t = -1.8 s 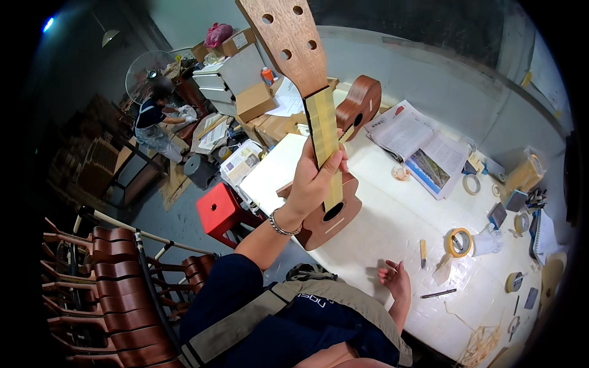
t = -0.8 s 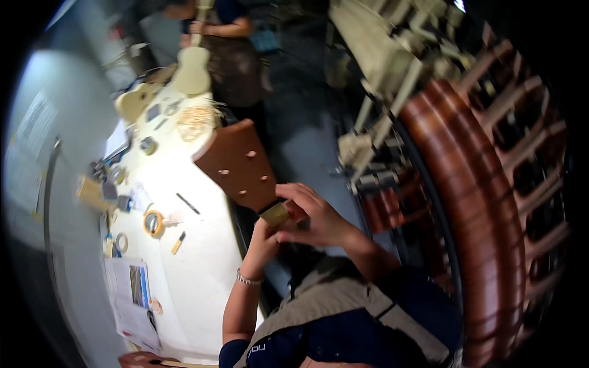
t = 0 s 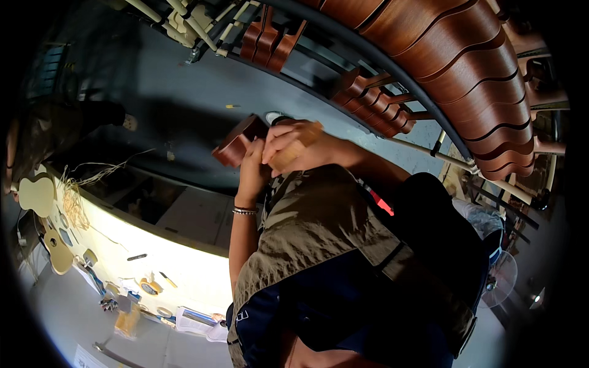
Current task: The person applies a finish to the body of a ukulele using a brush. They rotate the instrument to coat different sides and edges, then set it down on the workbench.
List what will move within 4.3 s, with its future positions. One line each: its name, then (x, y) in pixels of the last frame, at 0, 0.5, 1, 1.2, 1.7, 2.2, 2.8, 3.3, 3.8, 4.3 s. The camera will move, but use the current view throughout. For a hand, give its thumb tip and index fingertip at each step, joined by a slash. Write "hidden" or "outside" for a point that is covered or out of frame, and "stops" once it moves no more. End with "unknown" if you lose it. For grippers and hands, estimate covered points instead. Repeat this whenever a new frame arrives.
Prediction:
brown ukulele with taped fretboard: (247, 143) (315, 98) (339, 74) (338, 76) (333, 85) (333, 85) hidden hidden hidden hidden
brown ukulele with taped fretboard: (283, 50) (283, 50) (283, 50) (283, 50) (283, 50) (280, 57) (177, 204) (193, 289) (204, 306) (216, 320)
left hand: (270, 157)/(266, 144) (267, 174)/(261, 165) (275, 209)/(271, 207) (276, 207)/(273, 204) (274, 197)/(272, 196) (275, 174)/(272, 174) (188, 177)/(180, 179) (232, 344)/(230, 340) (243, 345)/(240, 342) (273, 341)/(271, 338)
right hand: (277, 174)/(271, 150) (326, 95)/(327, 89) (363, 57)/(365, 57) (370, 56)/(373, 58) (317, 32)/(320, 33) (308, 47)/(305, 52) (169, 210)/(135, 186) (129, 215)/(144, 223) (136, 257)/(156, 263) (151, 288)/(171, 288)

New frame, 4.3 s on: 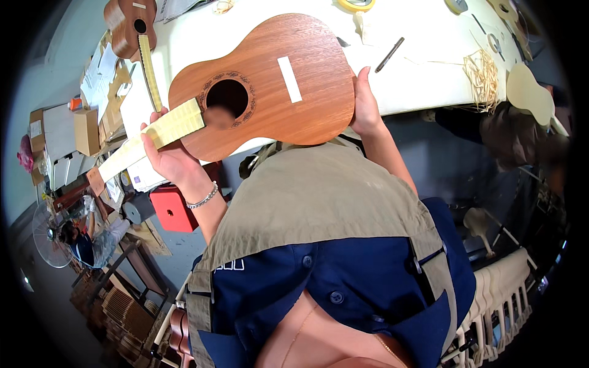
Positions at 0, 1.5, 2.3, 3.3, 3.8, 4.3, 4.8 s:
brown ukulele with taped fretboard: (235, 97) (231, 120) (227, 103) (238, 109) (247, 101) (251, 97) (245, 98)
knife with yellow taped handle: (330, 34) (330, 34) (331, 36) (297, 25) hidden hidden hidden
left hand: (141, 136)/(144, 123) (149, 117)/(142, 108) (145, 82)/(150, 72) (164, 83)/(169, 72) (176, 71)/(178, 67) (182, 67)/(186, 65) (178, 70)/(181, 66)
right hand: (368, 65)/(329, 58) (350, 68)/(335, 84) (330, 35)/(336, 27) (301, 29)/(296, 24) (260, 66)/(242, 64) (257, 67)/(247, 66) (249, 70)/(251, 65)

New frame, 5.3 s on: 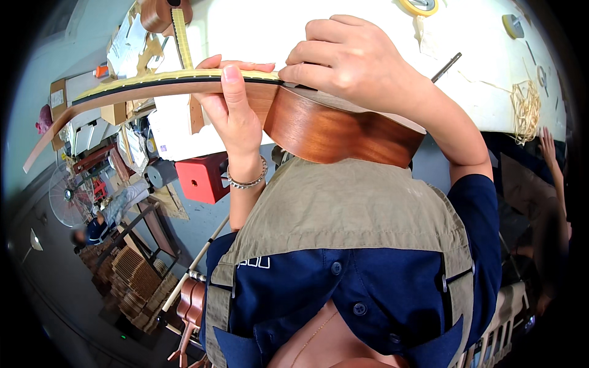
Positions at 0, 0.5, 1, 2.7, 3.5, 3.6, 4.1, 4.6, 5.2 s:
brown ukulele with taped fretboard: (306, 118) (306, 118) (307, 115) (312, 110) (317, 118) stops
knife with yellow taped handle: hidden hidden hidden (380, 50) (376, 91) (371, 95) (371, 97) (405, 56) (390, 71)
left hand: (223, 67)/(234, 60) (224, 67)/(228, 62) (220, 67)/(223, 58) (223, 70)/(220, 58) (245, 82)/(229, 60) (246, 80)/(228, 61) (245, 81)/(229, 60) (242, 80)/(227, 59) (248, 86)/(228, 63)
right hand: (310, 76)/(313, 71) (326, 80)/(313, 72) (354, 81)/(350, 77) (372, 35)/(341, 26) (341, 98)/(337, 87) (337, 101)/(334, 88) (346, 101)/(344, 91) (382, 70)/(361, 62) (361, 88)/(348, 79)

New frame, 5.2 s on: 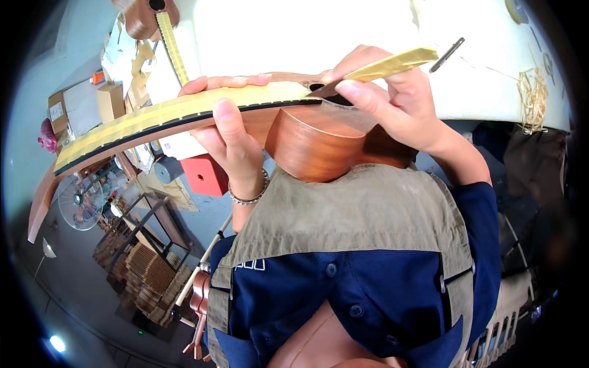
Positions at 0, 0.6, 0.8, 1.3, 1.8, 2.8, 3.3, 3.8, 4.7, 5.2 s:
brown ukulele with taped fretboard: (304, 125) (302, 125) (304, 124) (304, 123) (288, 113) (292, 87) (277, 76) (298, 66) (283, 70) (278, 73)
knife with yellow taped handle: (375, 71) (358, 96) (371, 101) (369, 105) (398, 10) hidden hidden (399, 13) stops
left hand: (223, 100)/(203, 75) (223, 98)/(204, 74) (224, 98)/(203, 74) (223, 96)/(203, 72) (185, 110)/(186, 85) (163, 148)/(150, 98) (168, 105)/(203, 70) (221, 62)/(176, 62) (214, 71)/(173, 75) (210, 71)/(174, 73)
right hand: (345, 90)/(331, 80) (322, 108)/(310, 96) (344, 109)/(333, 98) (346, 110)/(332, 100) (398, 20)/(401, 13) (402, 77)/(393, 50) (374, 85)/(376, 50) (369, 93)/(396, 59) (354, 96)/(372, 63) (351, 99)/(373, 65)

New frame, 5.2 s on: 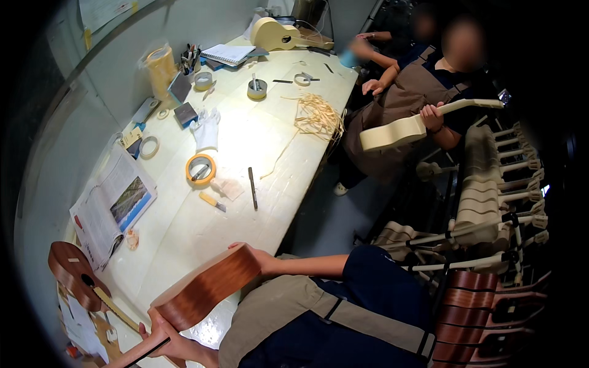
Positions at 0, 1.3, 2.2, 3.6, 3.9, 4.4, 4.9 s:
brown ukulele with taped fretboard: (191, 296) (193, 329) (200, 325) (159, 294) (158, 295) (158, 295) (155, 285)
brown marker pen: (252, 188) (252, 188) (252, 188) (223, 279) (232, 303) (213, 258) (183, 268)
brown marker cap: hidden hidden hidden (212, 294) (230, 325) (181, 343) (177, 313)
left hand: (158, 316)/(140, 327) outside outside (225, 318)/(204, 314) (241, 325)/(231, 327) (195, 331)/(183, 339) (195, 295)/(169, 304)
right hand: (242, 274)/(231, 245) (235, 273)/(217, 247) (227, 264)/(208, 244) (217, 277)/(220, 288) (221, 314)/(238, 319) (204, 254)/(196, 251) (175, 265)/(167, 254)

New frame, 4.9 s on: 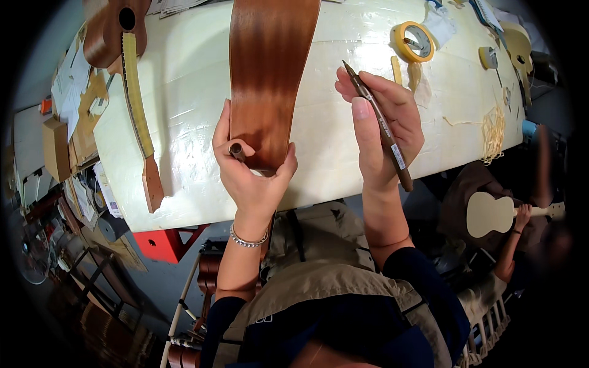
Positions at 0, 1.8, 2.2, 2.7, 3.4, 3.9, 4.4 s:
brown marker pen: (379, 124) (350, 96) (349, 96) (349, 98) (345, 111) (339, 117) (337, 119)
left hand: (291, 148)/(243, 128) (291, 146)/(247, 142) stops
right hand: (356, 101)/(362, 73) (324, 75)/(330, 57) (324, 75)/(330, 57) (323, 75)/(331, 56) (322, 92)/(326, 73) (319, 98)/(324, 78) (318, 98)/(322, 80)

